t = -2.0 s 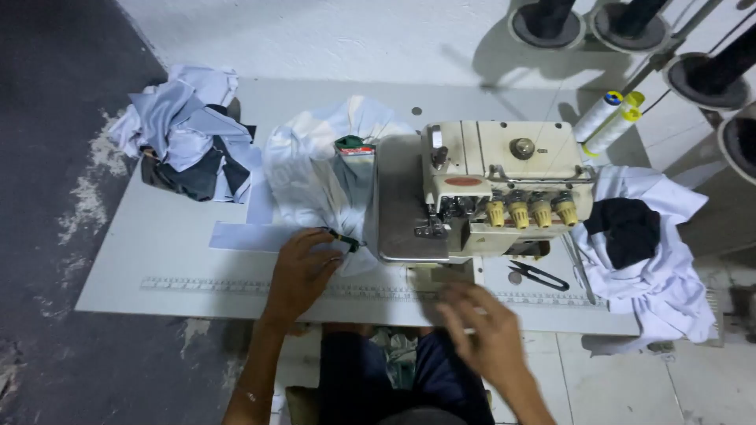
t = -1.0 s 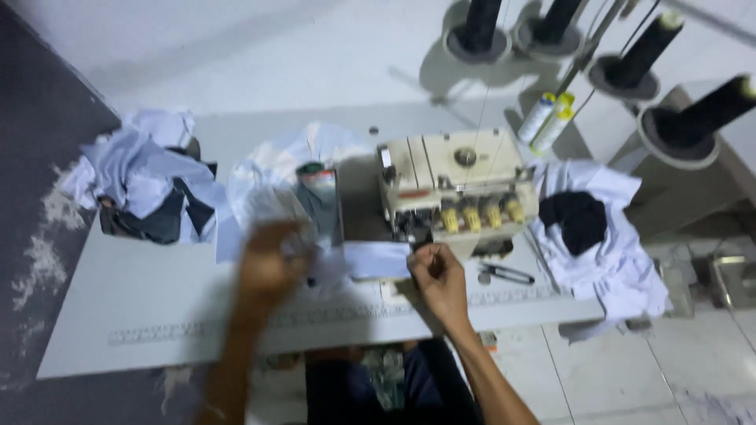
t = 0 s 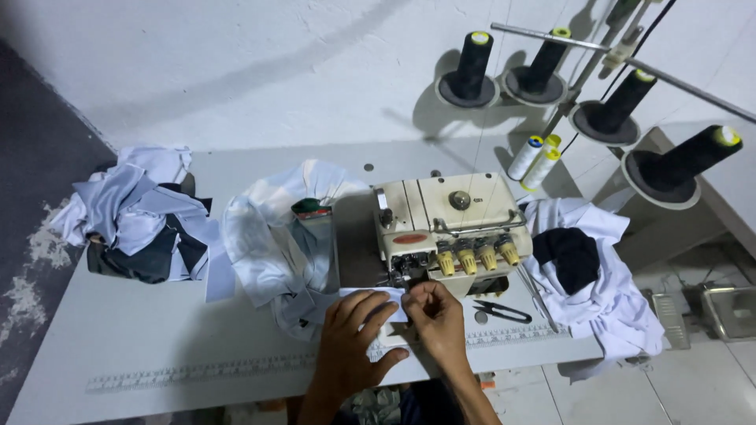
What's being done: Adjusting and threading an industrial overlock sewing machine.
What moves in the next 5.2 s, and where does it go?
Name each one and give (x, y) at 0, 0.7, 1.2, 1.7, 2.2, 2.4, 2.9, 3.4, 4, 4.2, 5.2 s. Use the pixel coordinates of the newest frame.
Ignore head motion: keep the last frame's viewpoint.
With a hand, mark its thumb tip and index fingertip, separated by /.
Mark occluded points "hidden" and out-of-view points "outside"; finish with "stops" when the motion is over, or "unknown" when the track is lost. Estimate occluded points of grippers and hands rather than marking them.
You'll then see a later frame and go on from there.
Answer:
light blue and dark fabric strip: (384, 302) (382, 296) (380, 294) (373, 295) (372, 292) (373, 290) (374, 292) (374, 290) (374, 290) (372, 288) (373, 279)
left hand: (409, 349)/(398, 307) (413, 351)/(402, 301) (409, 351)/(395, 300) (418, 352)/(401, 322) (418, 356)/(401, 303) (416, 355)/(401, 301) (417, 356)/(399, 306) (413, 358)/(399, 307) (411, 362)/(394, 301) (411, 359)/(394, 303) (404, 339)/(389, 298)
right hand: (405, 298)/(410, 297) (415, 284)/(415, 300) (407, 296)/(412, 300) (407, 295)/(412, 300) (405, 295)/(411, 296) (405, 293)/(412, 297) (405, 297)/(411, 296) (406, 295)/(412, 295) (402, 299)/(411, 294) (404, 298)/(412, 295) (424, 293)/(421, 303)

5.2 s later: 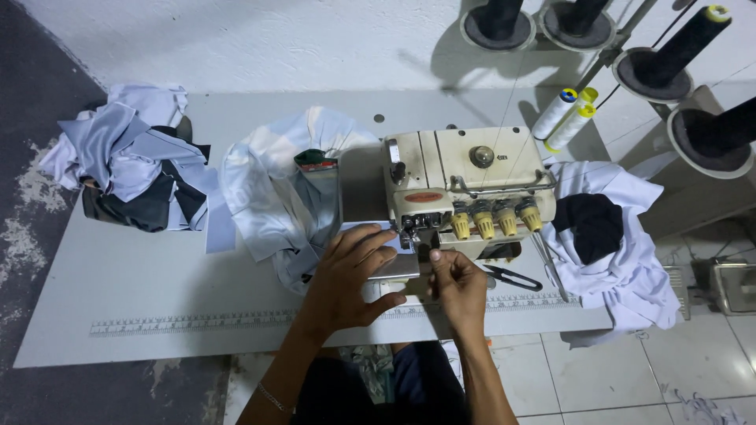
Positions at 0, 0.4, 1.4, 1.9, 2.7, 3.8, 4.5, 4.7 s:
light blue and dark fabric strip: (380, 236) (380, 236) (372, 218) (368, 210) (363, 240) (362, 246) (411, 323) (476, 307)
black thread snips: (514, 277) (514, 277) (514, 277) (514, 277) (423, 258) (383, 268) (440, 317) (522, 313)
left hand: (410, 300)/(396, 257) (411, 300)/(397, 256) (384, 241)/(392, 218) (364, 224)/(358, 191) (354, 226)/(352, 229) (350, 245)/(366, 241) (375, 289)/(369, 300) (413, 301)/(431, 290)
right hand: (433, 253)/(429, 263) (434, 251)/(430, 262) (406, 276)/(404, 260) (485, 270)/(483, 264) (426, 271)/(427, 239) (385, 270)/(402, 271) (395, 321)/(395, 291) (500, 297)/(490, 291)

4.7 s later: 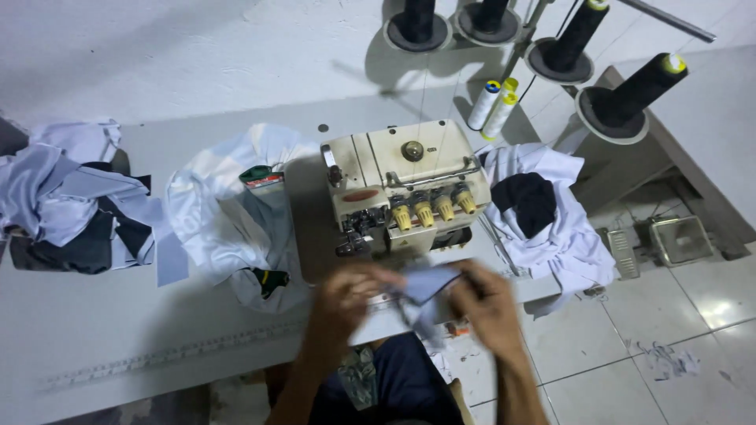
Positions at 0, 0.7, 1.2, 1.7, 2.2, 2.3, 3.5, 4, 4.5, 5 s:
light blue and dark fabric strip: (423, 290) (481, 247) (481, 254) (482, 260) stops
pale blue jersey with green and yellow panel: (234, 213) (234, 213) (237, 217) (252, 233) (287, 250) (294, 257) (280, 275) stops
black thread snips: (458, 287) (459, 278) (444, 278) stops
left hand: (369, 296)/(382, 282) (252, 290)/(247, 279) (263, 259)/(254, 249) (302, 223)/(298, 216) (274, 288)/(281, 257) (257, 288)/(262, 274) (264, 179)/(251, 184) (324, 233)/(333, 216) (325, 240)/(334, 218) (329, 226)/(332, 205)
right hand: (449, 279)/(440, 275) (467, 272)/(467, 246) (445, 275)/(456, 248) (305, 260)/(319, 259) (398, 244)/(389, 247) (377, 256)/(381, 247) (375, 276)/(369, 286) (393, 288)/(385, 288) (391, 273)/(388, 280) (377, 271)/(378, 277)

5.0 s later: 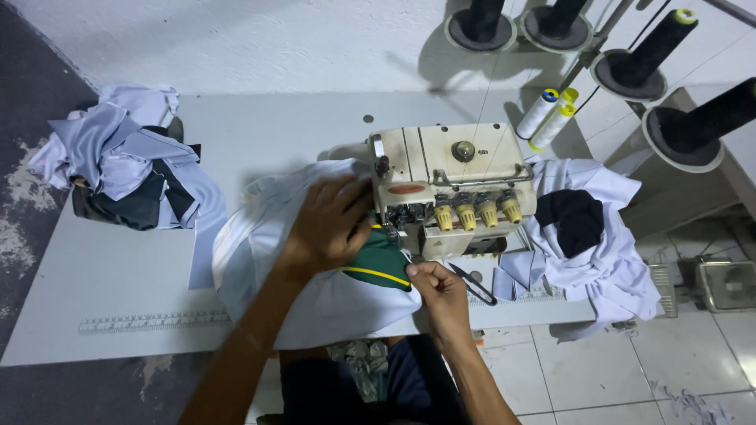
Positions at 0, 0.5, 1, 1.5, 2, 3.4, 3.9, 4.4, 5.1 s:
light blue and dark fabric strip: (519, 274) (524, 266) (532, 257) (425, 298) (413, 265) (397, 262) (390, 260) (399, 257) (400, 276)
pale blue jersey with green and yellow panel: (312, 257) (332, 245) (299, 248) stops
left hand: (370, 217)/(376, 197) (372, 259)/(368, 223) (343, 270)/(353, 264) (448, 329)/(427, 269) (403, 281)/(387, 226) unknown
right hand: (410, 269)/(409, 275) (525, 253)/(531, 252) (561, 250)/(554, 252) (435, 267)/(445, 274) (419, 268)/(422, 244) (415, 259)/(412, 244) (400, 264)/(396, 251) (419, 254)/(418, 252) (417, 266)/(412, 259)

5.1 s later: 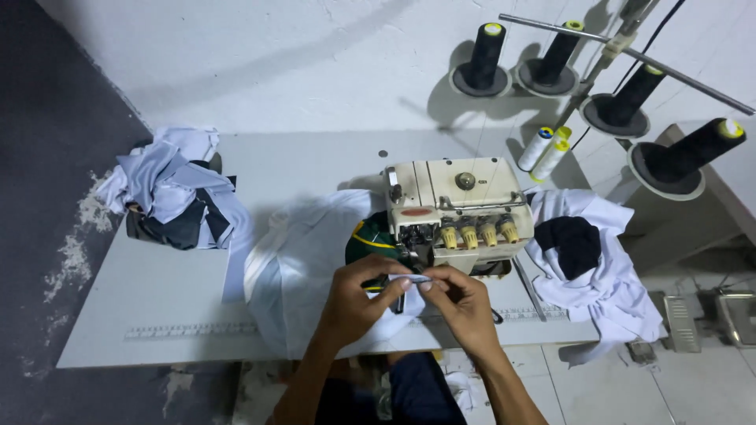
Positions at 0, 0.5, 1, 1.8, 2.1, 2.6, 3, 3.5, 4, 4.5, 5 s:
light blue and dark fabric strip: (408, 290) (412, 291) (420, 282) (416, 290) (405, 297) (411, 299) (415, 306) (408, 301) (400, 292) (386, 284) (384, 289)
left hand: (409, 282)/(407, 271) (426, 278)/(423, 268) (384, 273)/(395, 265) (408, 271)/(405, 266) (408, 282)/(412, 262) (410, 275)/(420, 262) (416, 283)/(419, 269) (398, 297)/(399, 265) (384, 268)/(379, 248) (382, 227)/(376, 220) (386, 234)/(378, 223)
right hand: (423, 283)/(419, 277) (434, 267)/(436, 276) (444, 258)/(439, 245) (417, 305)/(414, 258) (414, 289)/(410, 281) (420, 274)/(424, 270) (422, 285)/(423, 272) (430, 287)/(432, 275) (416, 281)/(414, 271) (406, 285)/(415, 279) (406, 289)/(414, 272)

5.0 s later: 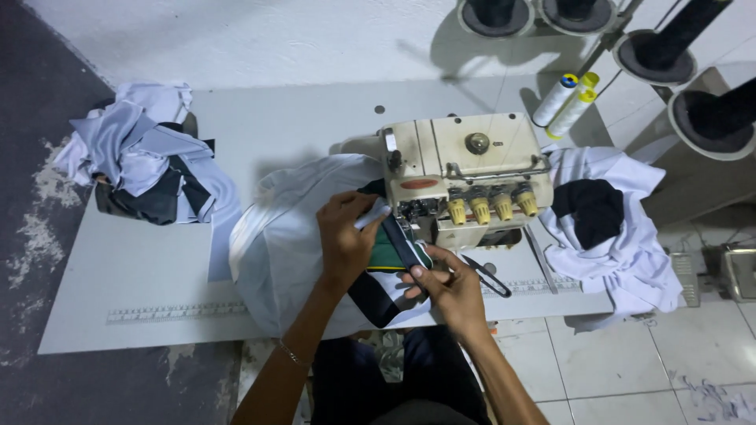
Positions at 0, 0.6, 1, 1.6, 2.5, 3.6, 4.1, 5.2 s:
light blue and dark fabric strip: (387, 269) (397, 269) (400, 261) (400, 269) (394, 270) (388, 271) (384, 269) (391, 273)
right hand: (411, 269)/(420, 249) (417, 269)/(422, 268) (416, 258)/(410, 244) (413, 281)/(419, 277) (416, 279)/(412, 246) (423, 280)/(409, 242) (421, 280)/(407, 242) (418, 270)/(420, 242)

